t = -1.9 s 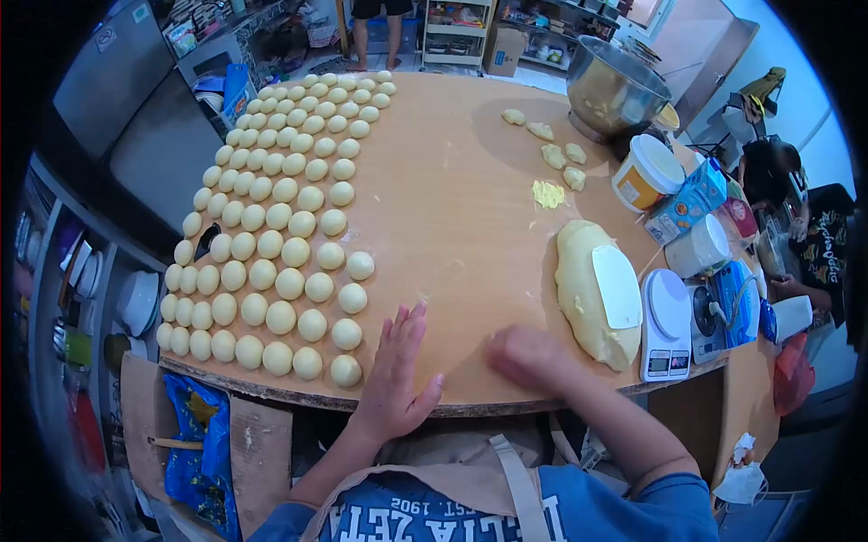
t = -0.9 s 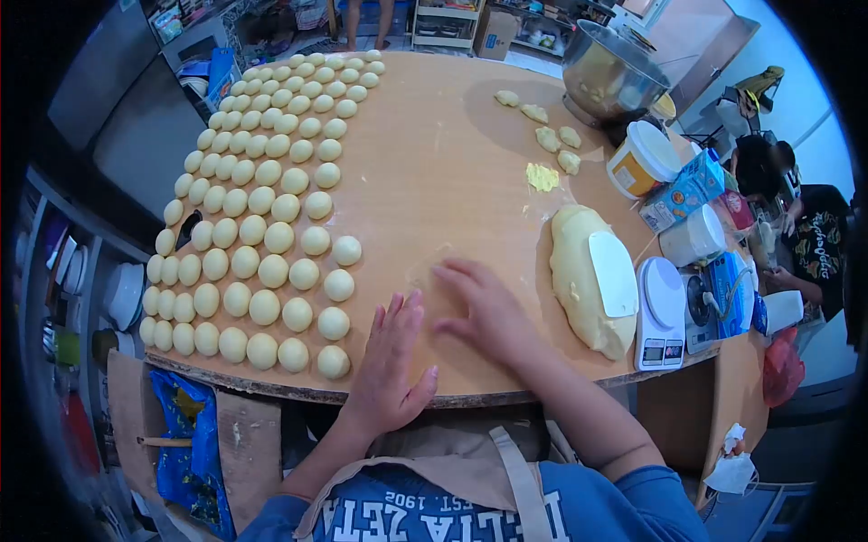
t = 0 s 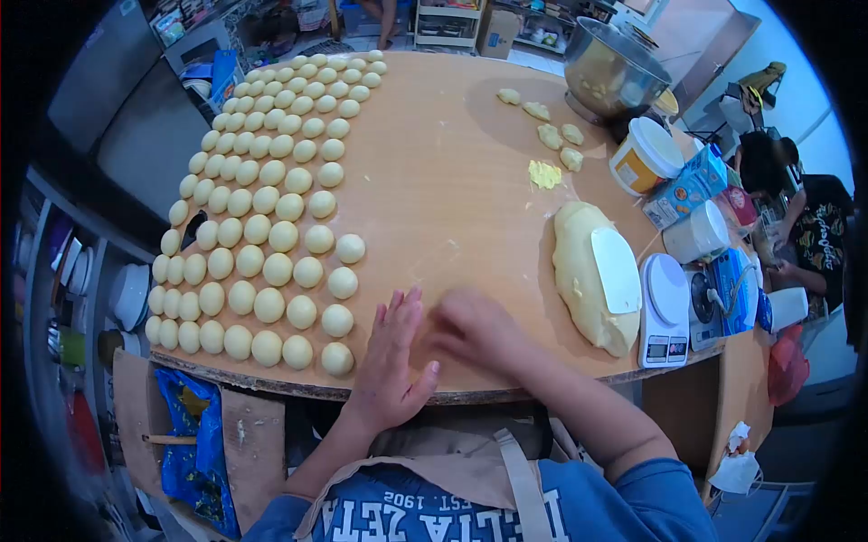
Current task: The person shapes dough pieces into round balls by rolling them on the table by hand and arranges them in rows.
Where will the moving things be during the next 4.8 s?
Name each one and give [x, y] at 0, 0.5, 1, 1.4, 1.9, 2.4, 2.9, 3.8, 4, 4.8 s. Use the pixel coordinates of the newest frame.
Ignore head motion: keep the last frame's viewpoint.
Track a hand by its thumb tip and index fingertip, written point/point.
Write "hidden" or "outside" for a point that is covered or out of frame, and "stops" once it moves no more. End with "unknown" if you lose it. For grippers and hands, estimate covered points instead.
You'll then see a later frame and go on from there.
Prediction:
smooth round dough ball: hidden [484, 349] [499, 327] [497, 324] [499, 322] hidden hidden [509, 323] hidden hidden
right hand: [441, 335]/[453, 319] [456, 352]/[471, 338] [478, 336]/[490, 315] [499, 314]/[506, 303] [469, 325]/[485, 311] [454, 306]/[469, 295] [461, 330]/[470, 312] [480, 323]/[491, 310] [459, 316]/[473, 301] [487, 326]/[493, 321]

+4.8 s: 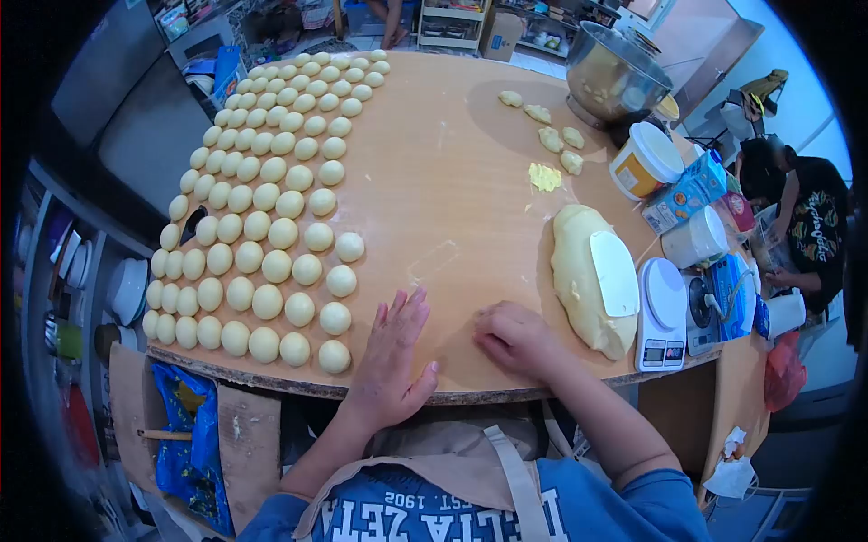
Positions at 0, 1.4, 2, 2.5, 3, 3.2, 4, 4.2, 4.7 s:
smooth round dough ball: hidden [503, 311] [497, 326] [506, 299] [498, 314] [517, 317] [522, 355] [534, 373] [537, 371]
right hand: [485, 327]/[491, 322] [540, 270]/[548, 262] [472, 331]/[489, 319] [483, 308]/[502, 286] [474, 334]/[488, 303] [496, 335]/[511, 303] [508, 376]/[529, 340] [523, 391]/[545, 355] [559, 381]/[560, 366]

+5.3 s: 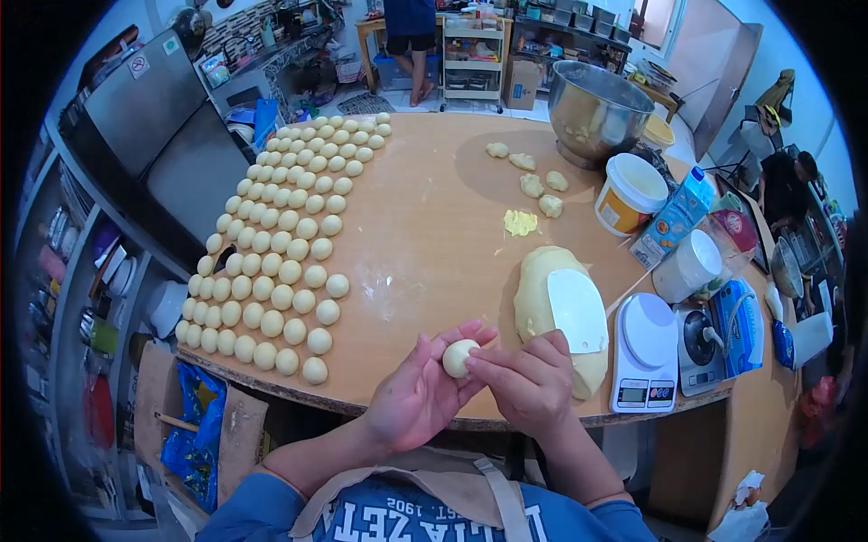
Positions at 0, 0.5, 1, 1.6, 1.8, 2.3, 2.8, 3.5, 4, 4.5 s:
smooth round dough ball: [461, 359] [452, 365] [449, 389] [444, 391] [461, 369] [451, 376] [434, 372] [433, 379] [422, 344] [343, 256]
left hand: [421, 329]/[479, 324] [423, 331]/[484, 333] [428, 348]/[477, 337] [415, 368]/[474, 339] [430, 361]/[471, 346] [442, 389]/[461, 337] [423, 378]/[440, 334] [414, 386]/[447, 348] [402, 342]/[426, 316] [352, 271]/[346, 237]
right hand: [485, 377]/[475, 361] [478, 379]/[464, 361] [475, 408]/[466, 393] [472, 398]/[467, 385] [484, 387]/[475, 375] [479, 390]/[475, 380] [470, 398]/[458, 379] [458, 380]/[458, 362] [514, 301]/[530, 268] [488, 301]/[512, 270]

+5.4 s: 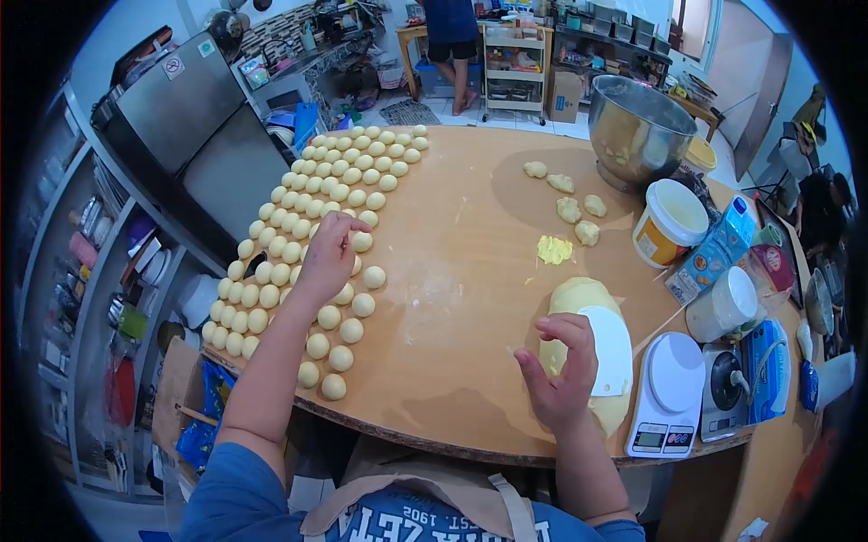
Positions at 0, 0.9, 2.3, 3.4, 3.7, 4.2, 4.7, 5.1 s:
smooth round dough ball: [373, 278] [378, 277] hidden [476, 392] [477, 393] [479, 395] [470, 383] [477, 387]
left hand: [350, 251]/[363, 233] [382, 287]/[378, 271] [397, 394]/[374, 348] [408, 394]/[392, 342] [405, 393]/[392, 345] [407, 395]/[397, 346] [412, 397]/[405, 349] [415, 398]/[407, 349]
right hand: [514, 351]/[540, 323] [495, 360]/[514, 336] [447, 375]/[448, 351] [454, 393]/[466, 381] [440, 414]/[449, 397] [461, 401]/[476, 385] [449, 392]/[464, 369] [457, 401]/[472, 372]

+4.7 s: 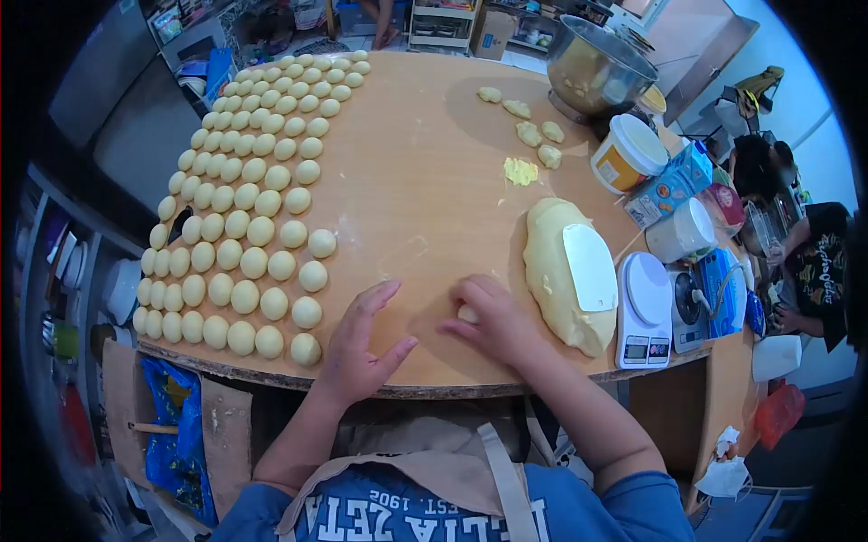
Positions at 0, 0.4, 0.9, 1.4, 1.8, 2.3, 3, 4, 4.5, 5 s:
smooth round dough ball: [468, 314] [474, 317] [471, 330] [467, 344] [466, 349] [459, 368] [462, 355] [483, 328] [422, 269] [330, 216]
left hand: [410, 341]/[395, 285] [414, 342]/[397, 285] [410, 340]/[396, 286] [411, 340]/[395, 286] [401, 334]/[383, 285] [411, 324]/[489, 335] [414, 311]/[492, 317] [474, 329]/[482, 304] [430, 272]/[425, 244] [346, 225]/[339, 193]
right hand: [445, 329]/[457, 300] [454, 337]/[464, 302] [434, 350]/[440, 312] [450, 373]/[453, 333] [453, 378]/[461, 334] [474, 405]/[483, 373] [491, 380]/[483, 357] [515, 343]/[513, 336] [529, 321]/[540, 295] [528, 322]/[543, 300]

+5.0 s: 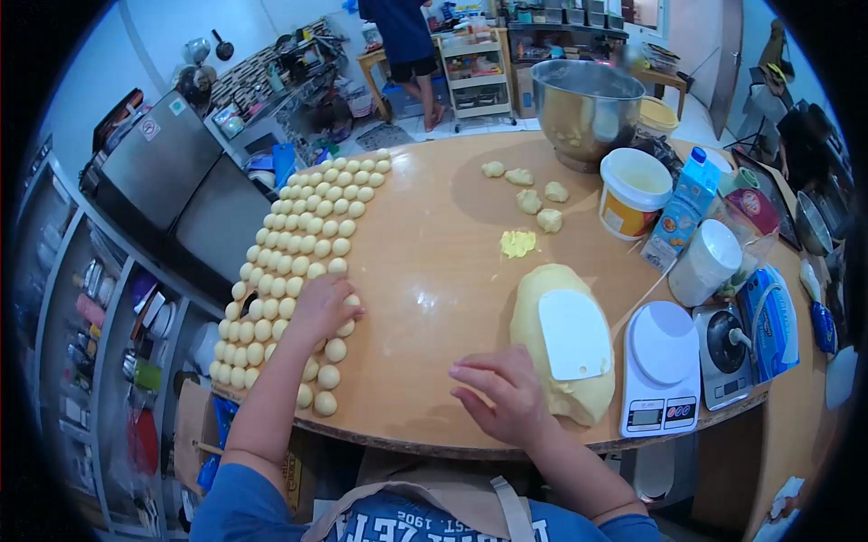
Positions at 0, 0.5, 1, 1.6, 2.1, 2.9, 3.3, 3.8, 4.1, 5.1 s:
small lumpy dough piece: [549, 220] [549, 220] [552, 220] [437, 363] [417, 371] [382, 386] [382, 386] [382, 386] [382, 386] [437, 376]
left hand: [359, 311]/[353, 285] [541, 243]/[543, 210] [547, 223]/[560, 216] [444, 373]/[445, 352] [357, 432]/[338, 384] [345, 420]/[337, 379] [354, 417]/[345, 382] [355, 415]/[349, 381] [335, 413]/[329, 373] [332, 421]/[320, 372]
right hand: [458, 391]/[454, 372] [447, 393]/[439, 378] [458, 394]/[448, 377] [475, 367]/[471, 357] [396, 393]/[381, 356] [406, 245]/[419, 191] [431, 213]/[453, 173] [391, 326]/[405, 291] [365, 374]/[358, 330] [418, 380]/[423, 362]

